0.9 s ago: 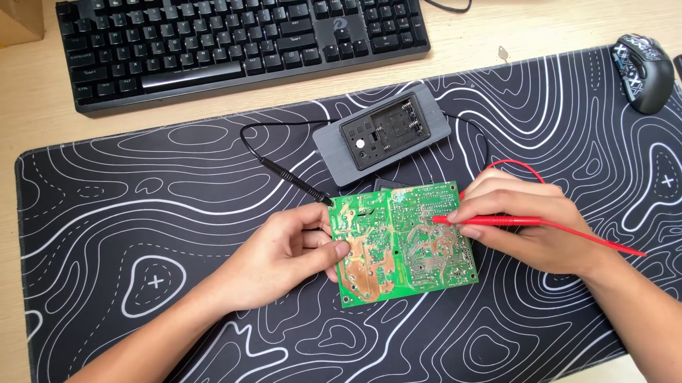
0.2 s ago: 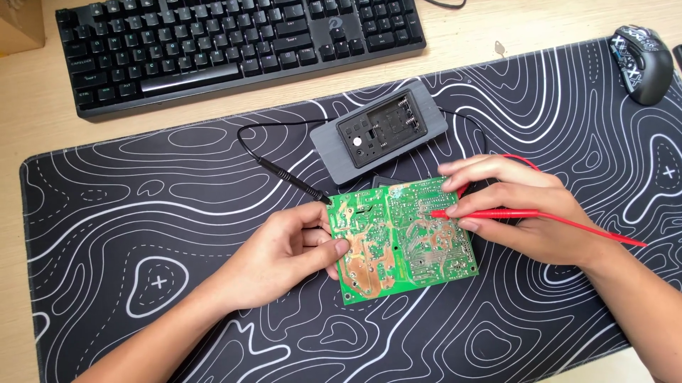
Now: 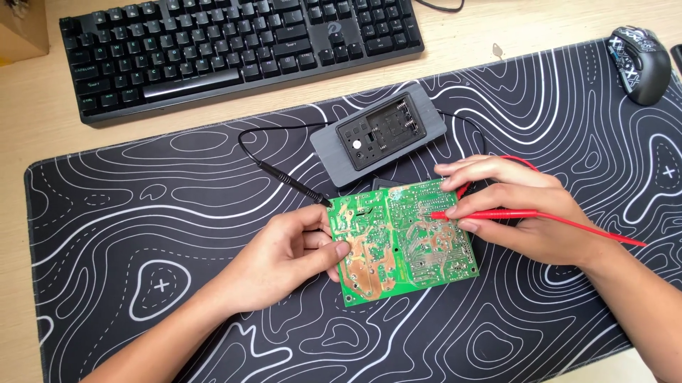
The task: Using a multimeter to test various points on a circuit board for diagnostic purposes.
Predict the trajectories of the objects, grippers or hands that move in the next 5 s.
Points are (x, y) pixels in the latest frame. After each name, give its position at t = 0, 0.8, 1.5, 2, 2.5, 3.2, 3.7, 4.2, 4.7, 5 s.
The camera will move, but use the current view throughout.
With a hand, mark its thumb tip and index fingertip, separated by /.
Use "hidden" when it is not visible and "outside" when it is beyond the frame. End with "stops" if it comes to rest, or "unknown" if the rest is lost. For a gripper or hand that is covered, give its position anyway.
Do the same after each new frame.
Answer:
red multimeter probe: (488, 215) (487, 209) (489, 209) (491, 208) (492, 209) (497, 209) (499, 208) stops
right hand: (462, 223)/(451, 220) (459, 222)/(446, 210) (460, 218)/(453, 212) (463, 216)/(454, 211) (462, 217)/(453, 211) (467, 216)/(459, 212) (466, 215)/(459, 211) (469, 215)/(460, 209) (470, 213)/(462, 209) (473, 211)/(466, 211)

